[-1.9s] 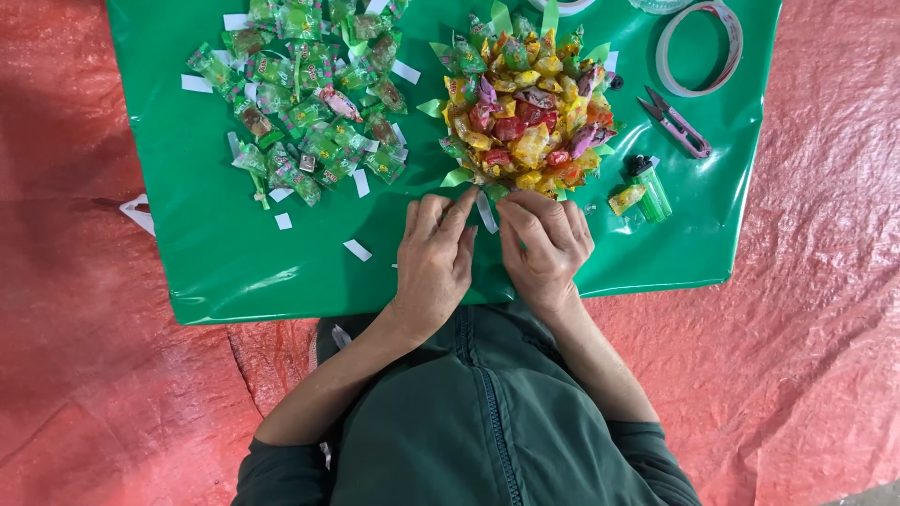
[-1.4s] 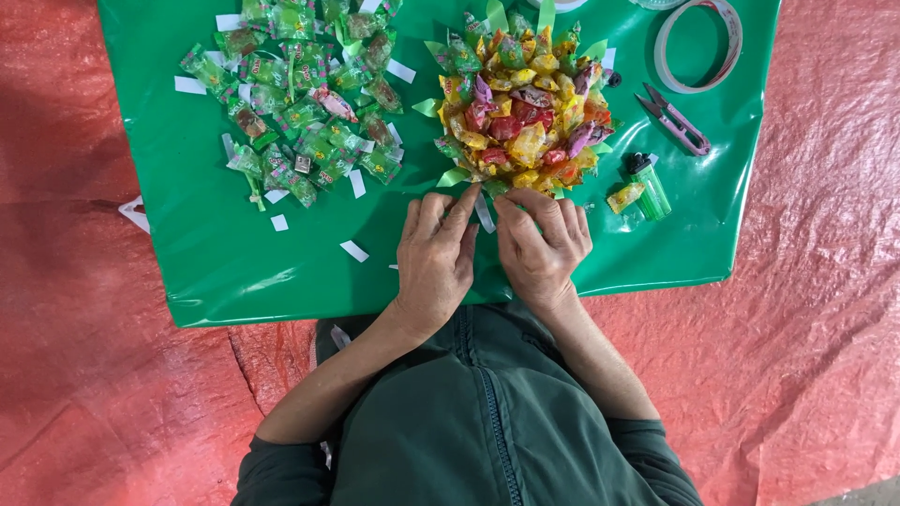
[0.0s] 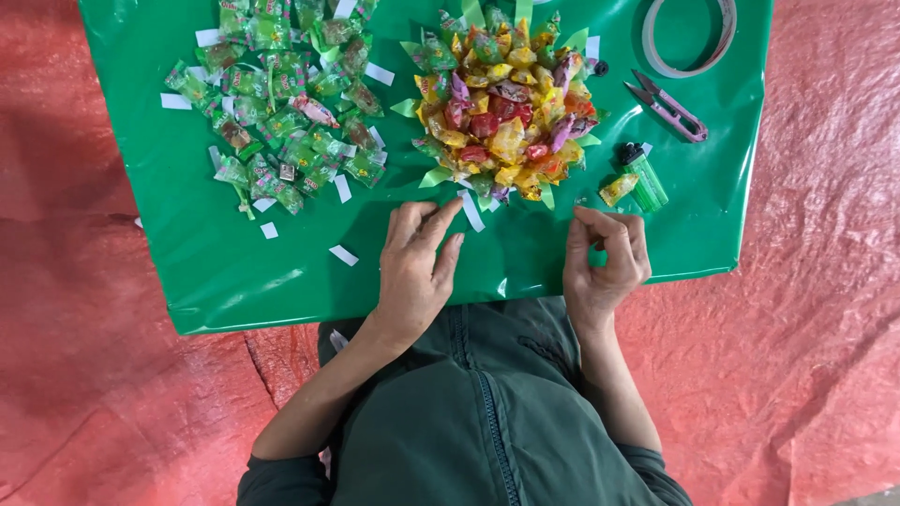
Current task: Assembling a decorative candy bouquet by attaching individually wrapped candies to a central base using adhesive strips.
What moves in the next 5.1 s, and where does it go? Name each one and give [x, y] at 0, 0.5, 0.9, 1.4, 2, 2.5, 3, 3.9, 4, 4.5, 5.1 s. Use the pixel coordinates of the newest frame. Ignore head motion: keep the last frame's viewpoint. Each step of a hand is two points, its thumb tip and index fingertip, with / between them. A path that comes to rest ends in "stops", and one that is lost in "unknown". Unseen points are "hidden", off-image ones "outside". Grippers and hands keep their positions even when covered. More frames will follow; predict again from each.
yellow wrapped candy: [506, 141] [506, 141] [506, 141] [511, 140] [517, 160] [519, 291] [507, 282] [512, 286] [514, 291] [514, 306] [513, 306]
left hand: [457, 232]/[463, 200] [454, 228]/[465, 206] [529, 145]/[517, 111] [513, 149]/[524, 115] [531, 164]/[525, 149] [528, 305]/[509, 279] [496, 279]/[496, 273] [496, 285]/[496, 277] [497, 287]/[502, 287] [499, 300]/[491, 306] [513, 303]/[499, 312]
right hand: [578, 214]/[577, 208] [586, 216]/[588, 213] [589, 217]/[590, 214] [586, 217]/[589, 211] [588, 216]/[591, 212] [521, 310]/[520, 284] [501, 295]/[514, 279] [512, 295]/[512, 314] [515, 298]/[511, 319] [515, 329]/[516, 302] [523, 310]/[524, 323]

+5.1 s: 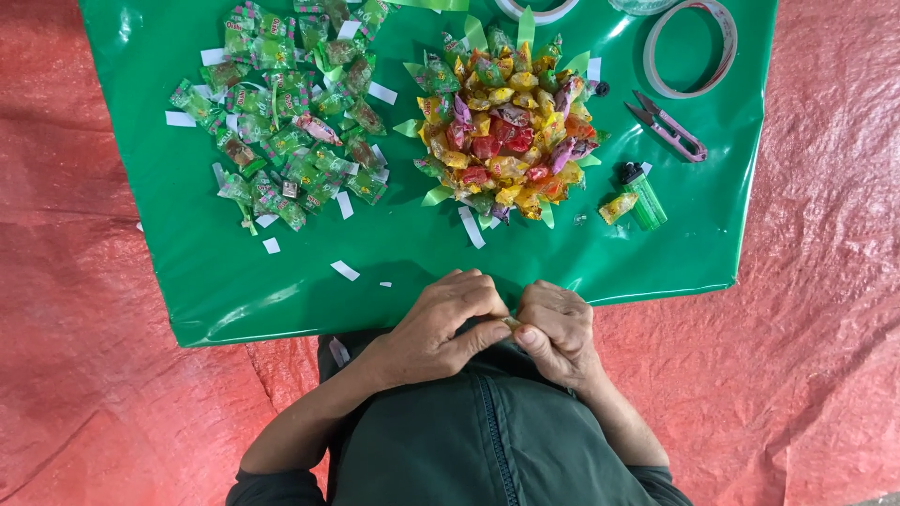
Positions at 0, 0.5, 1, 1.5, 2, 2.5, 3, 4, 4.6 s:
yellow wrapped candy: [512, 325] [513, 320] [513, 302] [507, 301] [486, 304] [463, 271] [418, 128] [437, 131] [436, 131]
left hand: [512, 324]/[498, 332] [509, 316]/[483, 330] [512, 311]/[498, 312] [491, 310]/[496, 310] [473, 293]/[467, 312] [444, 274]/[445, 289] [407, 134]/[400, 151] [433, 138]/[422, 156] [411, 72]/[436, 43]
right hand: [522, 331]/[523, 341] [519, 327]/[515, 337] [530, 302]/[518, 322] [522, 298]/[507, 327] [485, 320]/[503, 324] [511, 341]/[489, 307] [509, 278]/[498, 279] [502, 272]/[499, 279] [504, 275]/[505, 278]

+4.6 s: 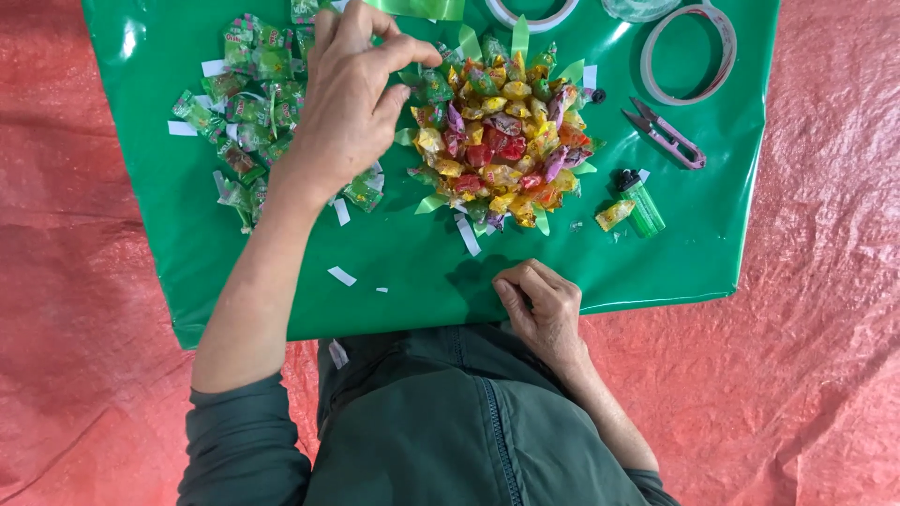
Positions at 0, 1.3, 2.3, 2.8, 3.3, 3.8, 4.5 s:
green wrapped candy: [481, 82] [481, 82] [481, 82] [481, 82] [480, 43] [471, 40] [472, 47]
left hand: [405, 82]/[429, 53] [425, 55]/[427, 40] [454, 79]/[451, 78] [470, 76]/[489, 47] [458, 35]/[466, 22] [463, 20]/[467, 8] [469, 35]/[468, 26]

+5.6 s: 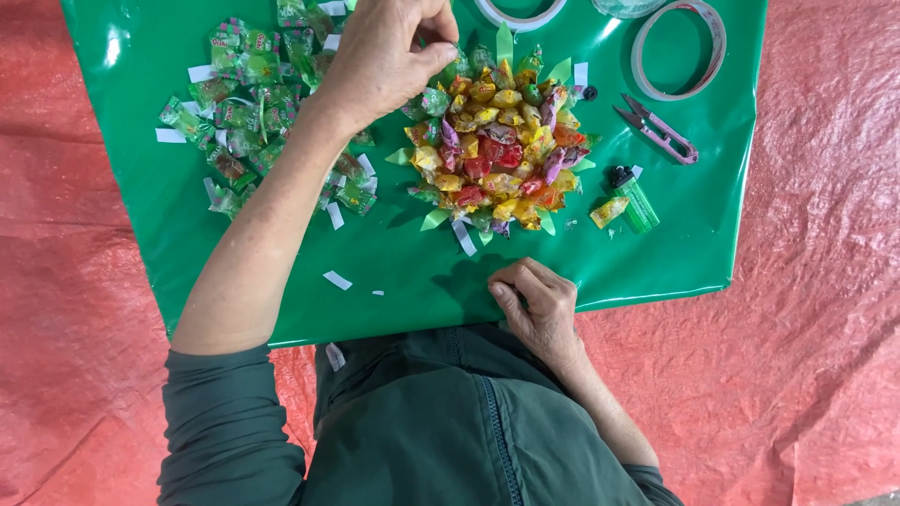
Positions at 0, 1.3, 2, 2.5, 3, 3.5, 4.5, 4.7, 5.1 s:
green wrapped candy: [457, 63] [470, 60] hidden hidden hidden hidden [447, 78] stops
left hand: [455, 49]/[449, 48] [464, 36]/[463, 39] [463, 47]/[461, 49] [470, 71]/[463, 66] [467, 53]/[466, 66] [452, 68]/[466, 95] [428, 42]/[442, 32] [447, 63]/[468, 39] [413, 84]/[406, 38]
right hand: [492, 286]/[493, 284] [501, 289]/[498, 290] [622, 191]/[604, 204] [646, 183]/[621, 202] [655, 172]/[630, 183] [599, 160]/[591, 180] [700, 199]/[688, 185] [685, 202]/[669, 197] [697, 207]/[680, 200]

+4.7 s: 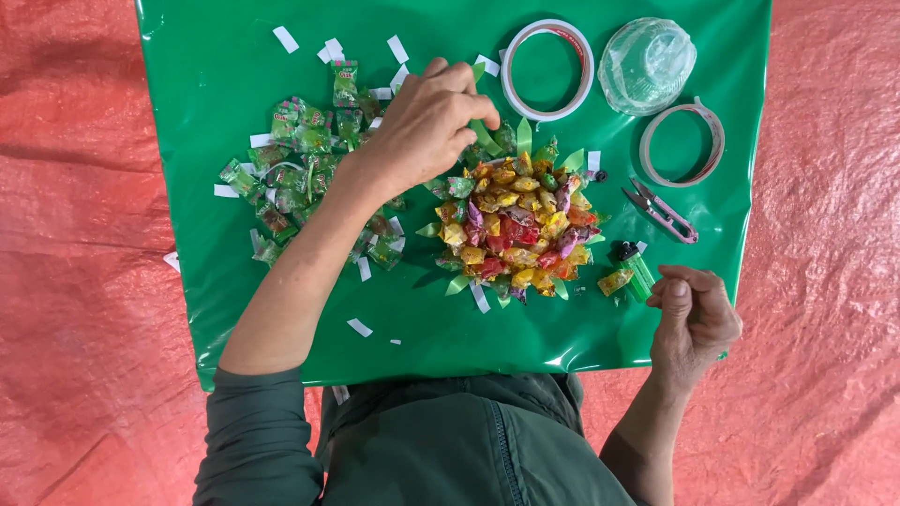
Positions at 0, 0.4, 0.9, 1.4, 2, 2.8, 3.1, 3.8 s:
green wrapped candy: [472, 152] [472, 152] [472, 152] [468, 143] [554, 274] [546, 375] [538, 364] [524, 341]
left hand: [472, 138]/[492, 120] [441, 153]/[439, 115] [437, 146]/[433, 118] [458, 145]/[459, 136] [549, 268]/[552, 257] [542, 373]/[541, 365] [534, 360]/[531, 355] [508, 337]/[512, 338]
right hand: [679, 280]/[665, 271] [689, 286]/[675, 275] [676, 285]/[660, 283] [678, 286]/[662, 286] [589, 352]/[612, 325] [539, 394]/[546, 371] [539, 377]/[532, 366] [538, 396]/[527, 358]

